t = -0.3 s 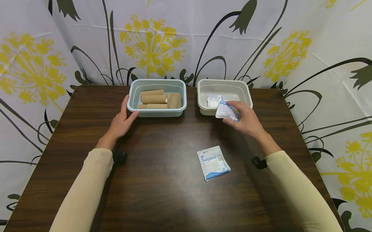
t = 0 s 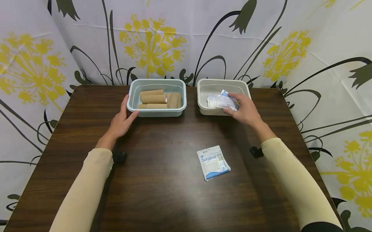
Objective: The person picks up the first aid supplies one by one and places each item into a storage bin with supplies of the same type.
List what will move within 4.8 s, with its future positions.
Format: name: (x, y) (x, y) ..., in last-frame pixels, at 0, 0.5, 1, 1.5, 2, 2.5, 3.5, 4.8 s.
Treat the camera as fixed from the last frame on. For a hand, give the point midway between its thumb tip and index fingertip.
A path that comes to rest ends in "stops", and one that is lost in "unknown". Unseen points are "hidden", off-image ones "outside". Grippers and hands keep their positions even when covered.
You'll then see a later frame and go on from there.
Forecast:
right hand: (218, 103) (218, 99) (221, 98) (223, 101) (213, 120) (203, 155) (201, 164) (197, 165)

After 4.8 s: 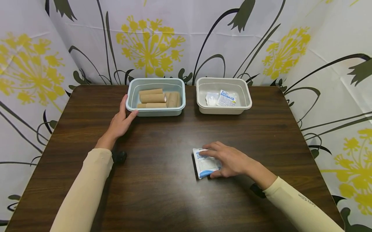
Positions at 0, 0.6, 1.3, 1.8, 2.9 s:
large white and blue surgical packet: (207, 162) (210, 144) (214, 115) (215, 101) (214, 98)
right hand: (196, 164) (200, 146) (206, 121) (207, 107) (205, 102)

